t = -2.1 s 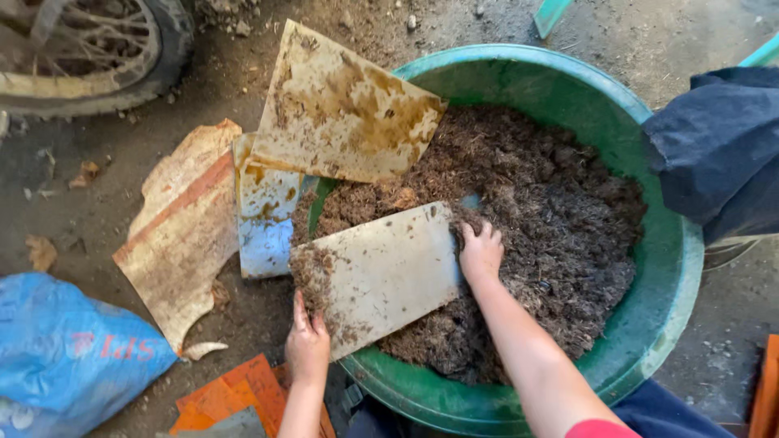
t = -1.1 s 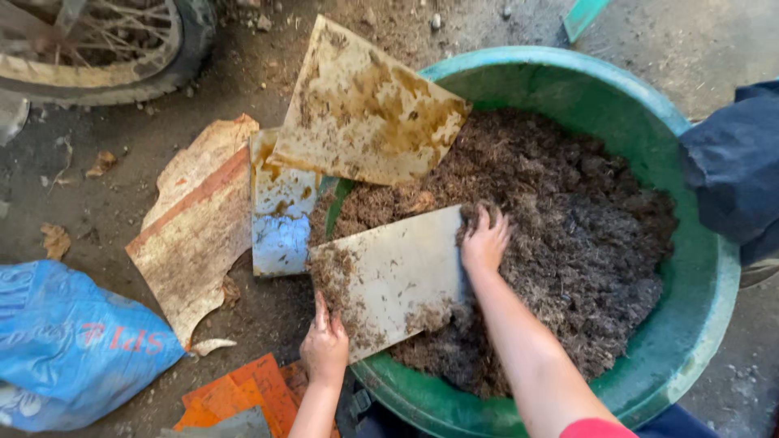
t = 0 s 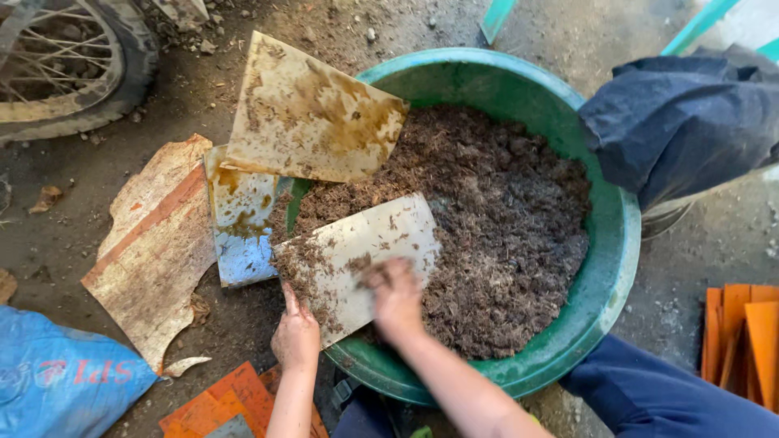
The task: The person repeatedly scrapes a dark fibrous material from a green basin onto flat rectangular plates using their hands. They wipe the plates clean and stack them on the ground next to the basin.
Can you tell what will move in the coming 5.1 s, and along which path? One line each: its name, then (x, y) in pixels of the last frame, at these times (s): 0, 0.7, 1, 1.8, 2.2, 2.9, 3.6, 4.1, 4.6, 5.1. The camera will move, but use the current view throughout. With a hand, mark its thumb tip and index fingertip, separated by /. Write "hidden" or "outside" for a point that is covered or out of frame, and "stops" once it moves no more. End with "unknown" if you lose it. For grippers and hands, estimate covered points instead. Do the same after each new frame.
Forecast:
pale rectangular metal plate: (357, 266) (346, 270) (367, 262) (348, 271) (351, 274) (344, 284) (352, 275) (353, 270) (369, 234) (359, 260)
left hand: (306, 306)/(285, 281) (428, 242)/(431, 231) (415, 215)/(411, 201) (278, 304)/(274, 311) (294, 312)/(276, 312) (295, 322)/(279, 320) (295, 315)/(280, 314) (295, 313)/(282, 313) (313, 258)/(297, 249) (285, 269)/(287, 262)
right hand: (373, 281)/(368, 279) (460, 267)/(452, 233) (452, 267)/(446, 232) (460, 266)/(467, 223) (346, 281)/(332, 254) (386, 196)/(392, 179) (367, 226)/(364, 210) (349, 314)/(335, 293) (461, 251)/(464, 234) (444, 296)/(447, 251)

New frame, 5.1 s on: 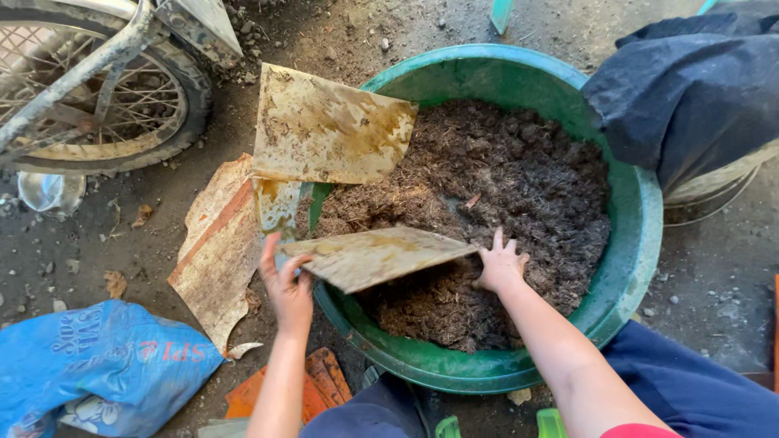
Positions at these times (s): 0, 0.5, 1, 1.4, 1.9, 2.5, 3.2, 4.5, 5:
pale rectangular metal plate: (375, 254) (359, 287) (392, 268) (390, 284) (388, 290) (395, 288) (391, 288) (395, 289) (389, 277)
left hand: (310, 264)/(309, 258) (299, 305)/(299, 297) (343, 303)/(337, 292) (351, 321)/(335, 320) (355, 326)/(339, 322) (354, 328)/(343, 326) (350, 325)/(338, 325) (353, 326)/(350, 328) (345, 306)/(342, 300)
right hand: (474, 290)/(476, 245) (458, 250)/(462, 217) (347, 309)/(348, 269) (444, 228)/(463, 213) (426, 208)/(435, 199) (464, 239)/(472, 230) (437, 203)/(443, 193) (449, 213)/(455, 205) (417, 270)/(413, 262)

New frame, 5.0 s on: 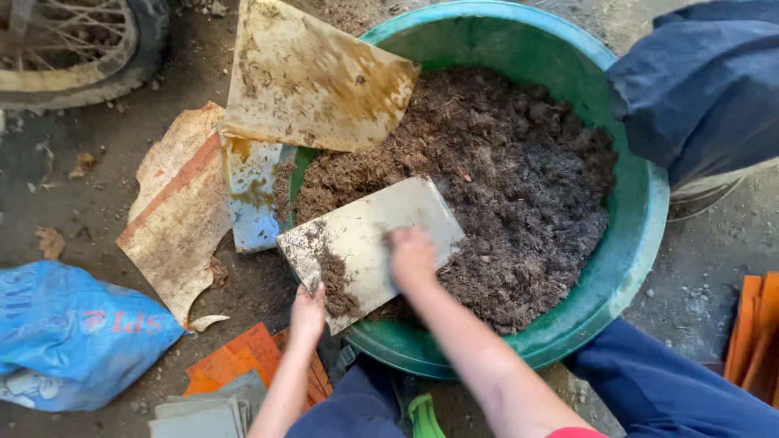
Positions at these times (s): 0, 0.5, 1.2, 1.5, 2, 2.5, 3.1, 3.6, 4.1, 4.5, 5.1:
pale rectangular metal plate: (370, 251) (362, 244) (362, 227) (366, 154) (359, 259) (369, 270) (368, 267) (371, 267) (371, 274) (372, 270) (370, 263)
left hand: (322, 279)/(318, 272) (439, 222)/(439, 223) (407, 158)/(403, 157) (311, 102)/(298, 100) (296, 277)/(293, 281) (307, 290)/(295, 293) (304, 289)/(290, 289) (312, 297)/(289, 283) (307, 298)/(290, 292) (305, 291)/(292, 284) (311, 285)/(298, 278)
right hand: (400, 246)/(396, 237) (463, 271)/(484, 217) (457, 266)/(476, 216) (457, 261)/(477, 211) (425, 248)/(431, 222) (449, 220)/(454, 210) (458, 235)/(460, 221) (341, 240)/(333, 215) (334, 234)/(334, 206) (445, 204)/(446, 176) (392, 254)/(382, 236)

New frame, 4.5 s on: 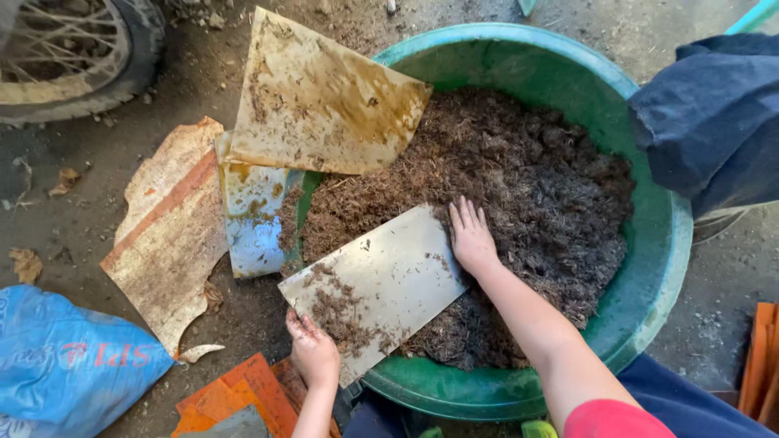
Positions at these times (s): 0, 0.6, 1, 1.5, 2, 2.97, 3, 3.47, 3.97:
pale rectangular metal plate: (375, 292) (373, 284) (370, 262) (390, 217) (415, 194) (330, 285) (330, 284) outside outside
left hand: (306, 315)/(291, 308) (312, 309)/(297, 301) (309, 263)/(296, 260) (367, 173)/(362, 144) (351, 159)/(337, 148) (225, 276)/(224, 252) (228, 284)/(232, 257) outside outside
right hand: (451, 224)/(452, 196) (398, 277)/(387, 257) (466, 229)/(446, 195) (496, 241)/(474, 189) (522, 208)/(511, 167) (539, 196)/(533, 157) (537, 196)/(533, 156) (515, 188)/(508, 153) (515, 204)/(507, 175)

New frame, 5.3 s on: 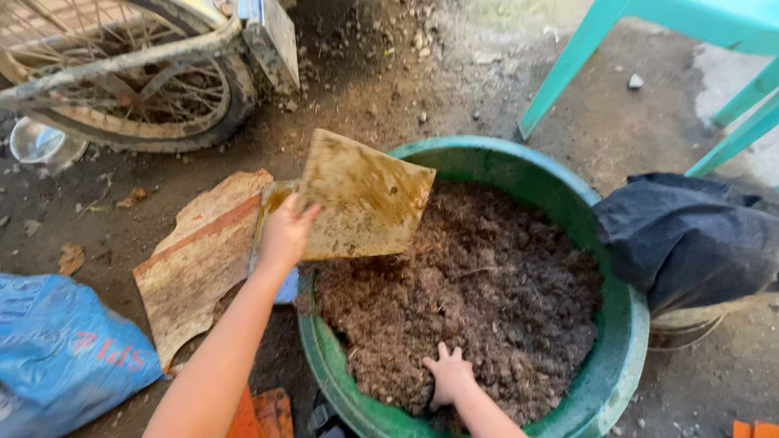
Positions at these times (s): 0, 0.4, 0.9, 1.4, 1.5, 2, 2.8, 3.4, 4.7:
brown-stained rectangular metal plate: (362, 198) (346, 317) (357, 326) (360, 329) (359, 333) (360, 333) (357, 327) (359, 331) (364, 333)
left hand: (318, 208)/(298, 195) (295, 325)/(295, 318) (316, 342)/(310, 333) (317, 365)/(296, 358) (317, 372)/(295, 365) (316, 368)/(296, 365) (307, 367)/(289, 364) (313, 370)/(300, 369) (313, 372)/(304, 369)
right hand: (433, 416)/(423, 359) (438, 409)/(428, 364) (428, 364)/(433, 331) (356, 323)/(359, 302) (386, 303)/(388, 286) (348, 304)/(348, 285) (347, 346)/(342, 328) (436, 299)/(438, 290) (369, 294)/(374, 273)

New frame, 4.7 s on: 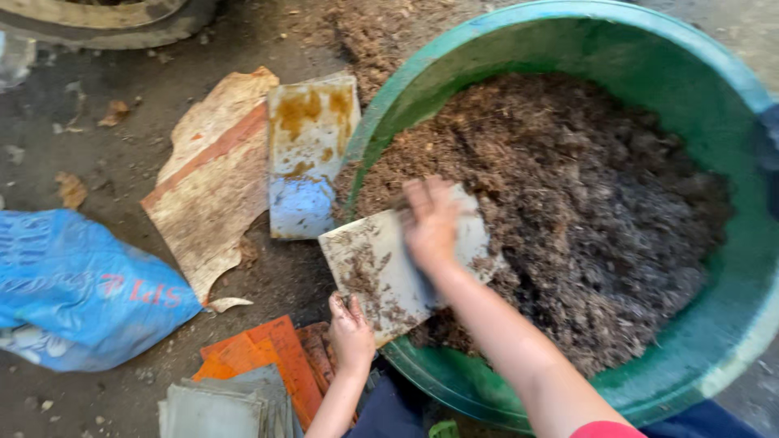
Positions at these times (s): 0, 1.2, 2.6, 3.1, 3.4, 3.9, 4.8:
brown-stained rectangular metal plate: (408, 262) (426, 258) (418, 252) (419, 245) (419, 245) (408, 249) (406, 253)
left hand: (353, 299)/(342, 294) (367, 300)/(360, 285) (372, 342)/(373, 335) (361, 331)/(363, 325) (361, 330)/(364, 324) (358, 331)/(360, 327) (355, 333)/(354, 328)
right hand: (409, 217)/(414, 192) (384, 284)/(371, 272) (386, 308)/(376, 295) (388, 333)/(372, 324) (403, 304)/(391, 293) (457, 205)/(456, 193) (427, 179)/(457, 156)

